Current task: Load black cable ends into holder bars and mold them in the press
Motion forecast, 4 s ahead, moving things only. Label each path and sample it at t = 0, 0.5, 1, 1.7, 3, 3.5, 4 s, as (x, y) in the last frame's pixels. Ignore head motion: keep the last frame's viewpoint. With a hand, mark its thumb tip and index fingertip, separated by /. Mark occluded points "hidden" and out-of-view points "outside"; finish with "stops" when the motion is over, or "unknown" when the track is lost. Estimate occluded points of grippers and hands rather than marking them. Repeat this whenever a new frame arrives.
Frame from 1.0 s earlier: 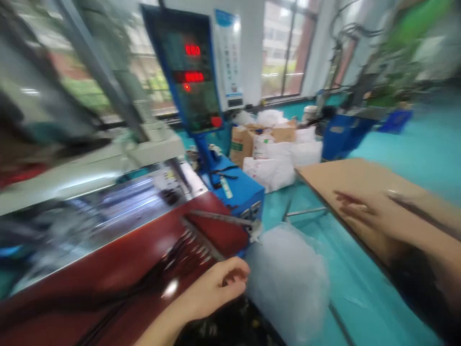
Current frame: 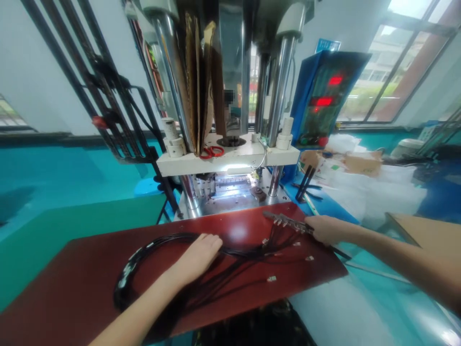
small looped bunch of black cables: (155, 246) (132, 256) (137, 256) (157, 246) (166, 245) (169, 244) hidden
metal cable holder bar: (292, 224) (245, 191) (246, 200) (252, 207) (253, 209) (253, 211) (249, 209)
left hand: (217, 248)/(219, 252) (190, 243)/(199, 243) (235, 220)/(236, 226) (253, 210)/(251, 216) (256, 213)/(254, 220) (256, 212)/(254, 220) unknown
right hand: (316, 231)/(310, 234) (270, 192)/(264, 193) (268, 209)/(259, 207) (274, 217)/(264, 210) (273, 218)/(261, 209) stops

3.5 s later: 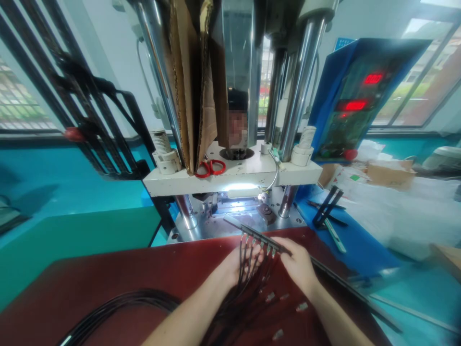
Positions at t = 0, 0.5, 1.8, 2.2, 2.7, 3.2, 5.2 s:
small looped bunch of black cables: (144, 298) hidden (134, 303) (140, 297) (134, 299) (82, 332) (220, 234)
right hand: (286, 254)/(270, 240) (283, 255)/(267, 242) (276, 244)/(267, 247) (277, 246)/(267, 245) (275, 246)/(266, 243) (272, 253)/(268, 249) (247, 206)/(241, 203)

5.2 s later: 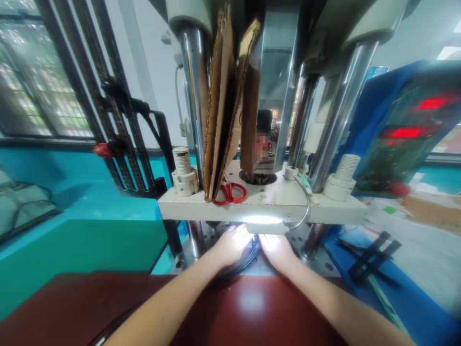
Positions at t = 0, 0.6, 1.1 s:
small looped bunch of black cables: (230, 274) (222, 279) (222, 280)
left hand: (247, 242)/(255, 234) (233, 239)/(245, 233) (265, 239)/(265, 234)
right hand: (263, 239)/(257, 234) (270, 234)/(263, 233) (273, 236)/(263, 232)

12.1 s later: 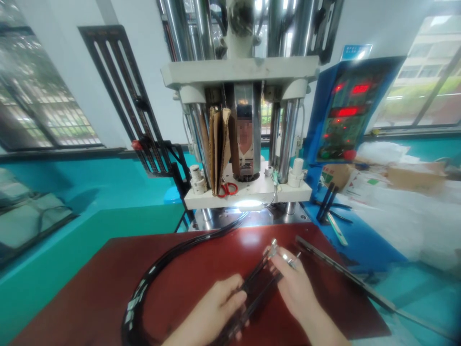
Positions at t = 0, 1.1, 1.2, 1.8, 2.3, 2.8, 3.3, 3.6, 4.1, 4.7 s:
small looped bunch of black cables: (145, 281) (153, 274) (151, 276) (145, 285) (136, 303) (135, 301) (135, 297) (137, 293) (137, 294) (135, 298)
metal cable holder bar: (337, 267) (337, 267) (337, 267) (337, 267) (337, 267) (312, 268) (281, 269) (273, 265) (276, 264) (266, 262)
left hand: (248, 291)/(243, 304) (286, 287)/(283, 297) (280, 278)/(281, 284) (284, 285)/(285, 297) (294, 300)/(291, 315) (268, 275)/(264, 283) (280, 292)/(276, 300) (280, 296)/(278, 303) (272, 279)/(271, 292) (277, 288)/(278, 297)
right hand: (272, 252)/(270, 250) (276, 244)/(270, 254) (278, 250)/(279, 265) (285, 283)/(294, 299) (261, 273)/(249, 264) unknown

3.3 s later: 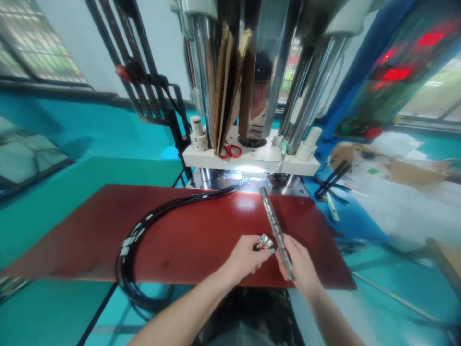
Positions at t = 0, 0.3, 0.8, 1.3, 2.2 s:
metal cable holder bar: (277, 233) (269, 228) (272, 227) (262, 225) (262, 226)
left hand: (272, 250)/(266, 255) (271, 254)/(268, 258) (267, 239)/(263, 249) (269, 247)/(269, 253) (267, 238)/(264, 248)
right hand: (285, 237)/(279, 247) (276, 236)/(267, 234) (280, 238)/(271, 232) (273, 241)/(266, 229) (272, 243)/(266, 230)

